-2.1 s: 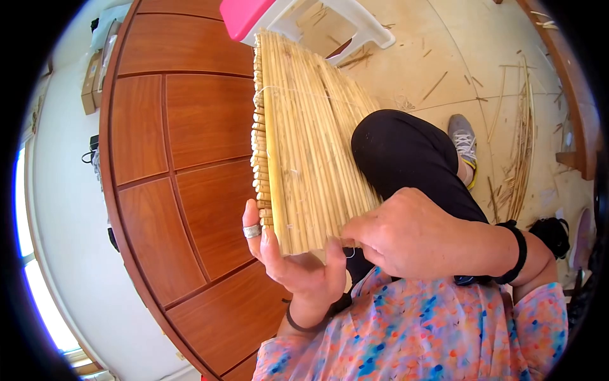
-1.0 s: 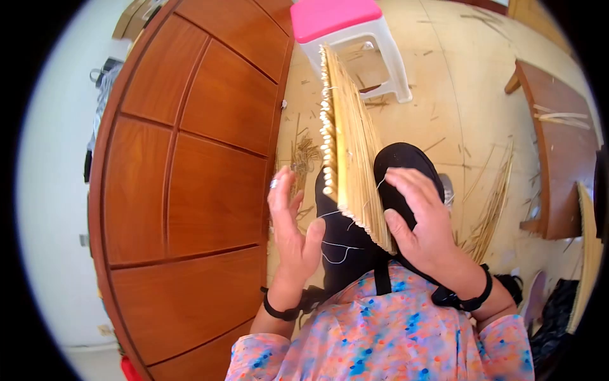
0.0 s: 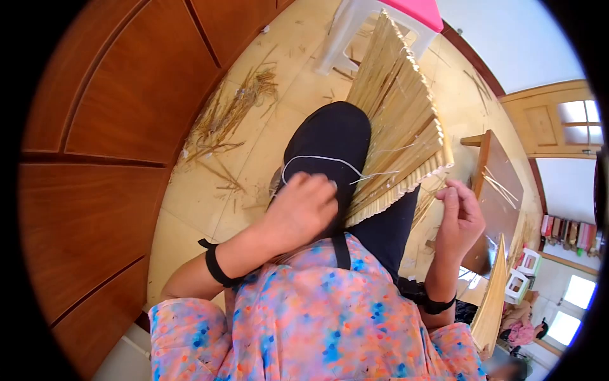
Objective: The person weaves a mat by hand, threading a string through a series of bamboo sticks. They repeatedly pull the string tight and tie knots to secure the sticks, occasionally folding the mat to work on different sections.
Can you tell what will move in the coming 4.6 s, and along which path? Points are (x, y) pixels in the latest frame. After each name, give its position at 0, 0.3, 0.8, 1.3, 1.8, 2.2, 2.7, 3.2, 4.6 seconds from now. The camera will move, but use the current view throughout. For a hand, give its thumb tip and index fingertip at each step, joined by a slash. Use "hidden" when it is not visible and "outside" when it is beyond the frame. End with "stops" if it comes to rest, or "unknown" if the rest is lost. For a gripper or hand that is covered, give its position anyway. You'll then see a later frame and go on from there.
bamboo stick mat: (392, 129) (395, 118) (394, 114) (390, 107) (397, 109) (399, 114) (400, 117) (399, 119) (404, 122)
long metal needle: (366, 178) (366, 178) (338, 189) (376, 176) (394, 165) (373, 138) (368, 139) (352, 130) (381, 167)
white string: (319, 158) (314, 158) (332, 161) (384, 158) (395, 160) (366, 163) (363, 165) (352, 164) (385, 175)
left hand: (323, 217)/(329, 205) (336, 223)/(332, 220) (316, 191)/(316, 182) (356, 159)/(355, 158) (372, 167)/(377, 162) (337, 140)/(348, 131) (329, 143)/(342, 133) (310, 140)/(323, 129) (352, 172)/(366, 162)
right hand: (449, 189)/(447, 180) (440, 185)/(437, 177) (435, 178)/(447, 158) (411, 168)/(440, 141) (423, 171)/(446, 150) (415, 187)/(432, 170) (403, 196)/(421, 182) (397, 200)/(415, 185) (392, 184)/(407, 181)

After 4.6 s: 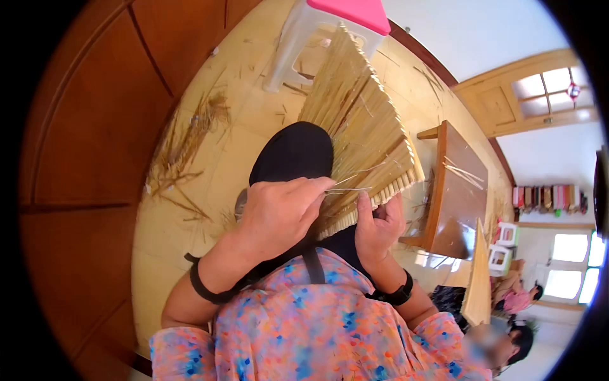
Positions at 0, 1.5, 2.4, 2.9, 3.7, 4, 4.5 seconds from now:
bamboo stick mat: (360, 133) (399, 97) (402, 100) (395, 92) (352, 91) stops
long metal needle: (343, 181) (386, 179) hidden hidden (349, 126) (361, 135) (366, 135)
white string: (347, 190) (381, 119) (393, 117) (285, 131) (361, 128) (353, 127) (352, 126)
left hand: (315, 192)/(327, 181) (382, 152)/(384, 158) (396, 149)/(388, 154) (195, 49)/(202, 33) (334, 143)/(344, 127) (334, 148)/(346, 133) (336, 149)/(353, 133)
right hand: (356, 195)/(371, 190) (376, 150)/(401, 133) (384, 154)/(402, 138) (377, 153)/(401, 138) (366, 148)/(388, 137) (374, 146)/(386, 139) (376, 147)/(385, 141)

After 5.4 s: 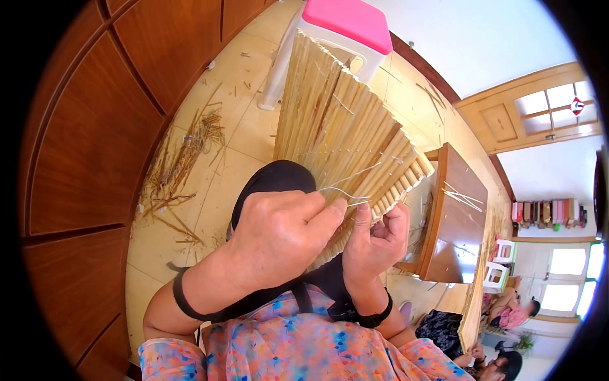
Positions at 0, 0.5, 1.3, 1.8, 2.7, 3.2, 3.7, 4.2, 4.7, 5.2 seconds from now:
bamboo stick mat: (343, 136) (356, 140) (381, 139) (382, 141) (384, 139) (359, 142) (348, 142) (347, 135) (342, 132) (339, 131)
long metal needle: (355, 204) (365, 200) hidden hidden hidden (360, 202) (330, 198) (351, 196) (362, 198) (360, 193)
white string: (341, 190) (358, 191) hidden hidden hidden (357, 187) (348, 192) (351, 189) (345, 186) (353, 178)
left hand: (321, 219)/(342, 203) (332, 211)/(356, 197) (331, 207)/(344, 200) (334, 203)/(343, 200) (320, 211)/(345, 201) (331, 211)/(341, 207) (303, 212)/(308, 205) (331, 207)/(334, 200) (335, 211)/(350, 197) (323, 206)/(343, 188)
right hand: (359, 203)/(374, 198) (354, 201)/(376, 196) (359, 220)/(386, 185) (361, 227)/(386, 186) (357, 220)/(385, 194) (355, 206)/(380, 190) (362, 204)/(386, 190) (367, 200)/(380, 204) (371, 200)/(378, 191) (366, 204)/(376, 194)

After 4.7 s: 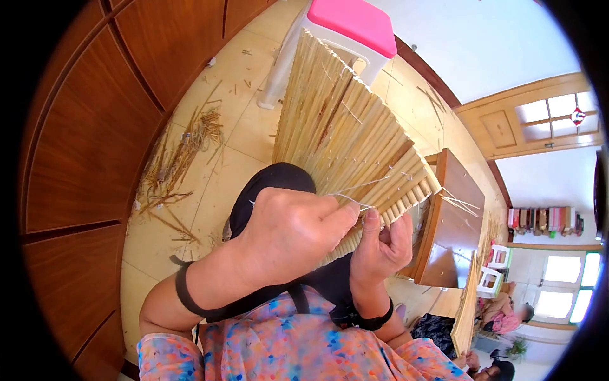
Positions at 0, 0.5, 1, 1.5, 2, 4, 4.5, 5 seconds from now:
bamboo stick mat: (344, 139) (342, 138) (345, 142) (347, 142) (359, 148) hidden hidden hidden
long metal needle: (364, 209) (362, 205) (365, 213) (368, 212) (376, 211) hidden hidden hidden
white string: (346, 196) (355, 189) (345, 198) (345, 198) (362, 197) hidden hidden hidden
left hand: (336, 221)/(352, 208) (324, 216)/(345, 199) (336, 227)/(352, 213) (337, 227)/(354, 214) (346, 218)/(367, 207) unknown
right hand: (371, 210)/(379, 201) (366, 213)/(377, 203) (362, 213)/(375, 220) (365, 213)/(377, 210) (362, 213)/(383, 199) unknown

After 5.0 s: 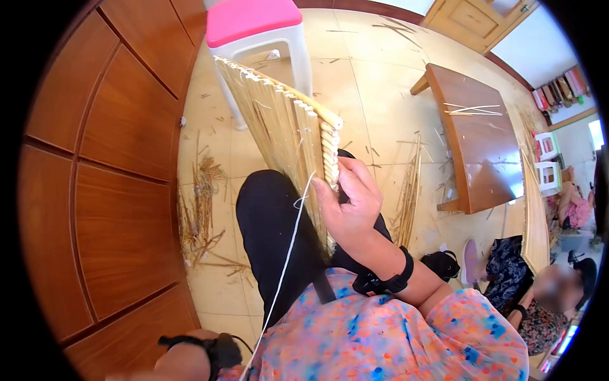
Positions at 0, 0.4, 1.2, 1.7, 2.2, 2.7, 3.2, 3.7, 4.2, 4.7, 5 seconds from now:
bamboo stick mat: hidden (284, 132) (283, 130) (282, 129) (293, 131) (303, 119) (315, 119) (318, 119) (309, 117) stops
long metal needle: hidden (303, 187) (306, 183) (305, 183) (305, 182) (287, 198) hidden hidden hidden hidden hidden
white string: hidden (305, 183) (303, 180) (302, 180) (302, 202) (300, 211) (293, 221) (298, 218) (303, 208) stops

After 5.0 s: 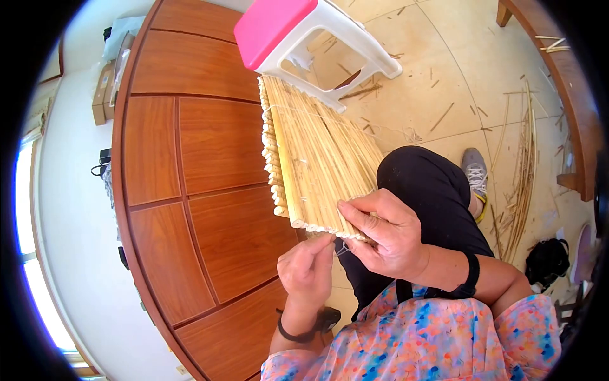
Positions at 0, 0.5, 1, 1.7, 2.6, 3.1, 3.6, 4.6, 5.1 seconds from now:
bamboo stick mat: (319, 155) (320, 155) (321, 154) (320, 155) (323, 153) (323, 153) (315, 153) (190, 335) (281, 169)
white string: (341, 248) (340, 260) (344, 252) (342, 251) (344, 255) (350, 256) (341, 252) hidden hidden
left hand: (328, 243)/(327, 237) (323, 249)/(325, 243) (328, 242)/(329, 233) (330, 235)/(329, 230) (323, 240)/(326, 240) (334, 233)/(316, 223) (318, 233)/(306, 216) (218, 375)/(186, 345) (338, 254)/(320, 226)
right hand: (350, 232)/(339, 205) (351, 233)/(342, 206) (354, 235)/(343, 205) (352, 235)/(342, 207) (358, 230)/(347, 201) (357, 235)/(344, 205) (356, 232)/(344, 207) (277, 379)/(247, 380) (405, 246)/(383, 244)

